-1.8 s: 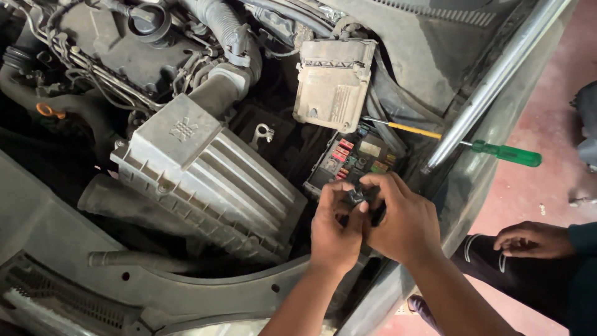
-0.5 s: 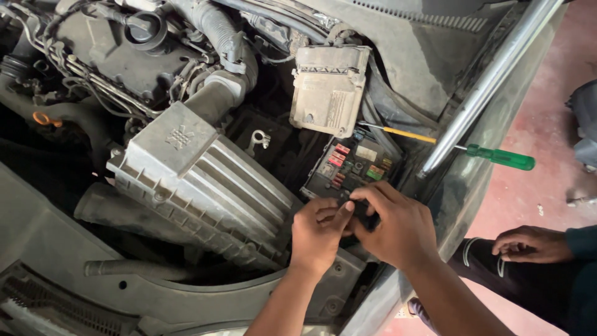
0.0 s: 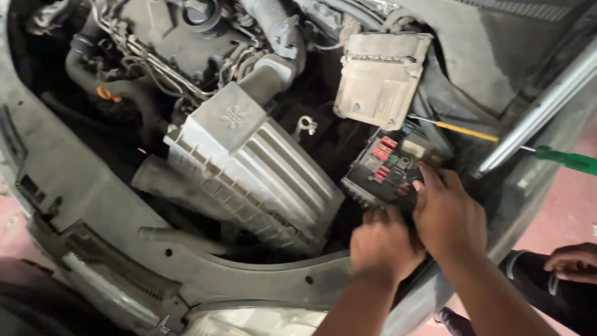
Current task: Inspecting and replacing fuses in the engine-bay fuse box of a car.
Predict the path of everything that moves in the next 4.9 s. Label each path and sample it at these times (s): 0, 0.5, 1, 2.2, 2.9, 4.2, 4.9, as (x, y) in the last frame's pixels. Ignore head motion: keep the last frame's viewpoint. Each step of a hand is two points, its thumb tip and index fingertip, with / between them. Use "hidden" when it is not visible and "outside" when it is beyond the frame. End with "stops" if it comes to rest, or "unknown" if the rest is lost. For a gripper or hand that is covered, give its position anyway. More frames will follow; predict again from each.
black cube relay: (389, 190) (391, 182) (393, 176) (396, 176) (391, 174) stops
left hand: (414, 233)/(391, 213) (413, 236)/(395, 224) (413, 236)/(392, 227) (414, 237)/(396, 226) (411, 236)/(396, 225) (404, 211)/(394, 202) (378, 165)/(369, 133)
right hand: (416, 184)/(420, 166) (403, 180)/(405, 163) (393, 181)/(396, 166) (390, 188)/(395, 167) (389, 162)/(393, 155) (405, 157)/(401, 153) (401, 152)/(397, 148)

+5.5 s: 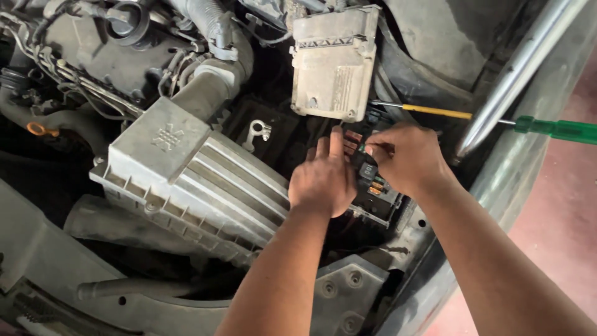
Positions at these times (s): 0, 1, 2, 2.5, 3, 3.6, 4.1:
right hand: (369, 148)/(369, 141) (367, 154)/(368, 147) (364, 154)/(371, 155) (362, 159)/(374, 152) (358, 157)/(360, 151) (352, 169)/(357, 164) (354, 170)/(357, 165)

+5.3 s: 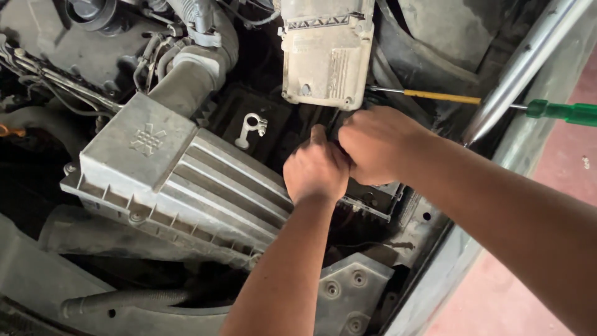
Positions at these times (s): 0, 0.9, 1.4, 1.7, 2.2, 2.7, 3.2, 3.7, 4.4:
left hand: (332, 145)/(323, 140) (331, 143)/(323, 141) (330, 143)/(321, 140) (329, 144)/(320, 138) (332, 143)/(324, 140) (333, 144)/(324, 144) (340, 159)/(323, 142) (330, 159)/(323, 139) (331, 142)/(322, 142)
right hand: (367, 163)/(369, 156) (352, 167)/(364, 155) (387, 149)/(389, 140) (391, 148)/(386, 138) (359, 175)/(358, 149) (354, 170)/(359, 162) (348, 162)/(349, 156) (362, 169)/(359, 159) (354, 174)/(359, 156)

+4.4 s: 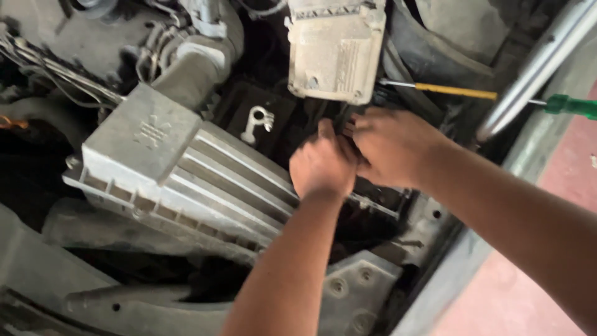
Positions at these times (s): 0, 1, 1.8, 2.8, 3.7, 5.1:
small whitish mini fuse: hidden (385, 130) (371, 128) hidden hidden hidden
right hand: (365, 170)/(371, 151) (401, 124)/(393, 125) (384, 130)/(375, 116) (371, 156)/(370, 141) (366, 158)/(367, 146) (417, 143)/(413, 112)

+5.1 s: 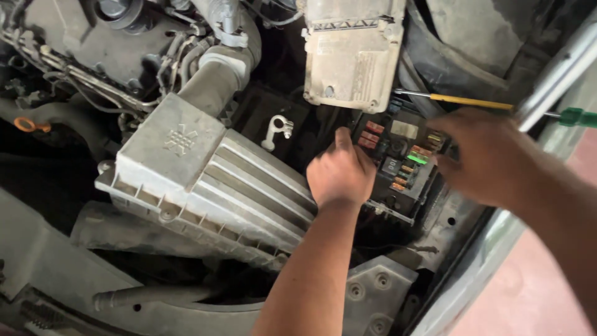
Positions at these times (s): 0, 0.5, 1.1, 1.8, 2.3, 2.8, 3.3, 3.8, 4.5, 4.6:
bright green blade fuse: (417, 159) (417, 159) (415, 155) (414, 143) (411, 136) (414, 138) (415, 147) (414, 156) (399, 211) (409, 217)
left hand: (354, 147)/(348, 142) (355, 146)/(346, 140) (353, 146)/(346, 140) (355, 146)/(349, 138) (354, 145)/(348, 138) (355, 143)/(349, 136) (354, 144)/(348, 136) (360, 143)/(349, 138) (413, 214)/(415, 187) (404, 210)/(408, 192)
right hand: (433, 153)/(429, 123) (427, 166)/(403, 142) (417, 164)/(424, 153) (427, 153)/(435, 146) (427, 139)/(427, 130) (426, 149)/(428, 134) (424, 155)/(419, 130) (429, 176)/(426, 154) (411, 224)/(425, 207) (409, 218)/(425, 209)

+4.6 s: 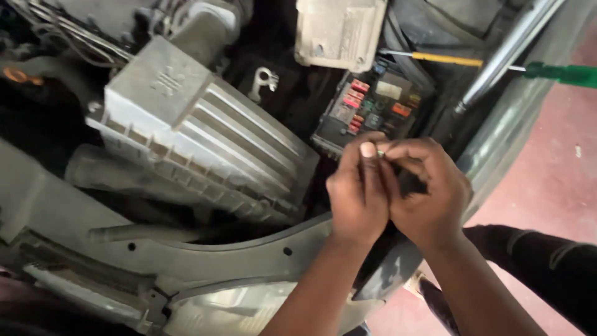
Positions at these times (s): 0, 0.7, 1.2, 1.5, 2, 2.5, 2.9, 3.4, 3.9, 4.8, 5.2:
bright green blade fuse: (380, 152) (370, 147) (415, 103) (405, 109) (403, 111) (403, 110) (403, 112) (408, 113) (408, 113) hidden hidden
teal-handled pliers: hidden hidden hidden hidden hidden hidden hidden hidden hidden (398, 95) (406, 78)
left hand: (375, 145)/(380, 132) (374, 145)/(375, 133) (371, 191)/(351, 201) (369, 187)/(347, 197) (369, 186)/(346, 196) (367, 187)/(346, 196) (367, 185)/(345, 196) (370, 184)/(347, 192) (365, 182)/(343, 191) (362, 186)/(341, 192) (362, 185)/(340, 193)
right hand: (381, 155)/(393, 144) (386, 151)/(399, 147) (422, 110)/(417, 95) (416, 115)/(410, 104) (414, 117)/(410, 105) (418, 115)/(411, 107) (416, 127)/(408, 120) (519, 232)/(532, 204) (563, 198)/(562, 201) (379, 86)/(393, 109) (371, 75)/(419, 67)

